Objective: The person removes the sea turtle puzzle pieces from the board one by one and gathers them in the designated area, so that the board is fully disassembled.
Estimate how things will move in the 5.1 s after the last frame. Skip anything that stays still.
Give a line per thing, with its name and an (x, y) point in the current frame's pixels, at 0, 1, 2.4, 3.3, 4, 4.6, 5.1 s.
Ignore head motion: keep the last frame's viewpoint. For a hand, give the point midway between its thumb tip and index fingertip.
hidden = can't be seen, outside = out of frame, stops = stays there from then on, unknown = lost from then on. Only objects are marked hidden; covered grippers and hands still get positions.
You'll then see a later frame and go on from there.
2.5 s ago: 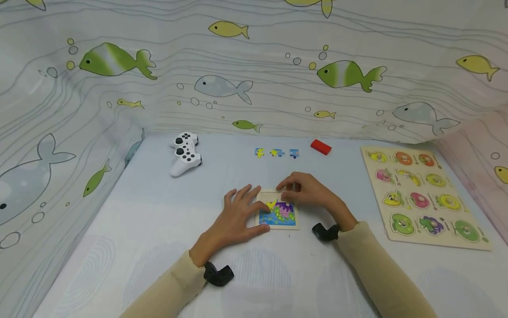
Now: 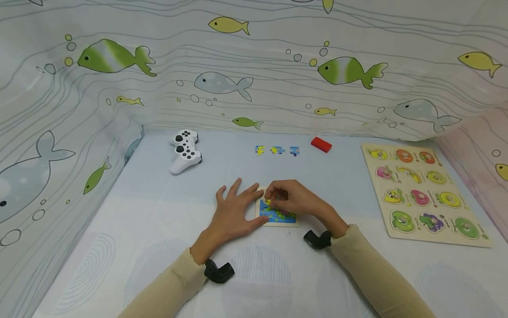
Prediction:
blue and yellow jigsaw piece: (266, 204) (268, 198) (264, 171) (263, 171) (261, 167) (260, 163) (260, 163)
right hand: (264, 204) (265, 197) (262, 170) (260, 173) (258, 166) (256, 163) (260, 165)

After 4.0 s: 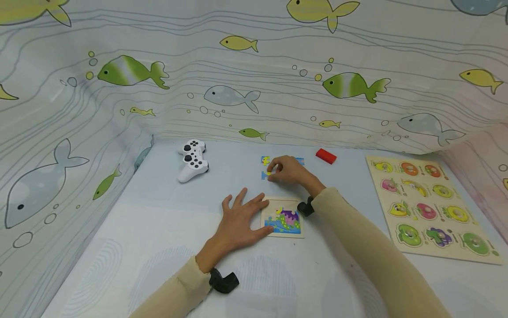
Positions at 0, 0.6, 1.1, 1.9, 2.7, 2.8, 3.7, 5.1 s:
right hand: (264, 175) (262, 172) (266, 174) (275, 199) (278, 214) stops

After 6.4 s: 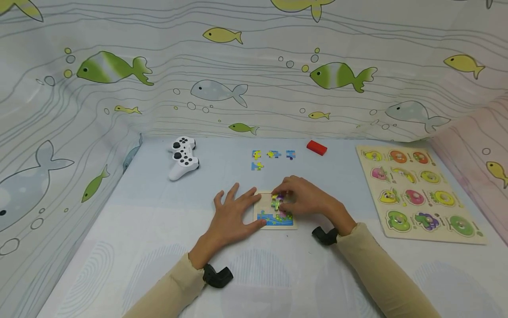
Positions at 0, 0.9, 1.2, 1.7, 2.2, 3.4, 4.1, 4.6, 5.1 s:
green, yellow and purple jigsaw piece: (277, 202) (281, 182) (279, 180) (277, 174) (275, 171) (273, 168) stops
right hand: (271, 202) (276, 183) (274, 181) (271, 175) (269, 172) (271, 169) (277, 177) (281, 195) (282, 200)

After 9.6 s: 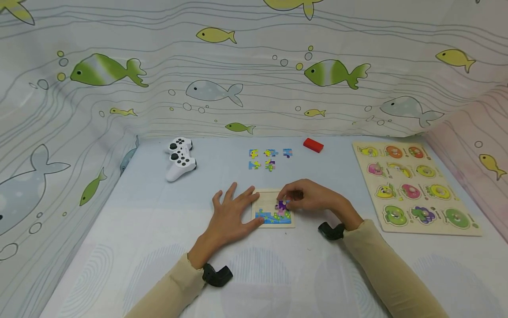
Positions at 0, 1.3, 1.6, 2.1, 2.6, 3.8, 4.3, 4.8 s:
purple and pink jigsaw piece: (282, 206) (282, 206) (282, 206) (282, 206) (282, 206) (282, 204) (283, 198) (287, 184)
right hand: (278, 205) (277, 205) (278, 204) (277, 205) (277, 204) (279, 202) (280, 196) (285, 182)

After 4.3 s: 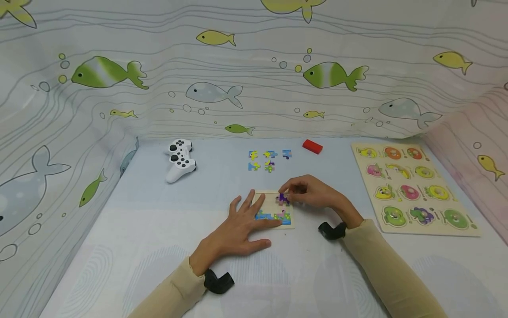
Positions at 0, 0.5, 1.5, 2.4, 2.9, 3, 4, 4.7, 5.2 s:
purple and pink jigsaw piece: (283, 199) (286, 185) (287, 178) (286, 172) (285, 167) stops
right hand: (280, 197) (284, 183) (282, 180) (282, 173) (280, 168) (280, 168) (283, 168) (285, 180) (275, 193)

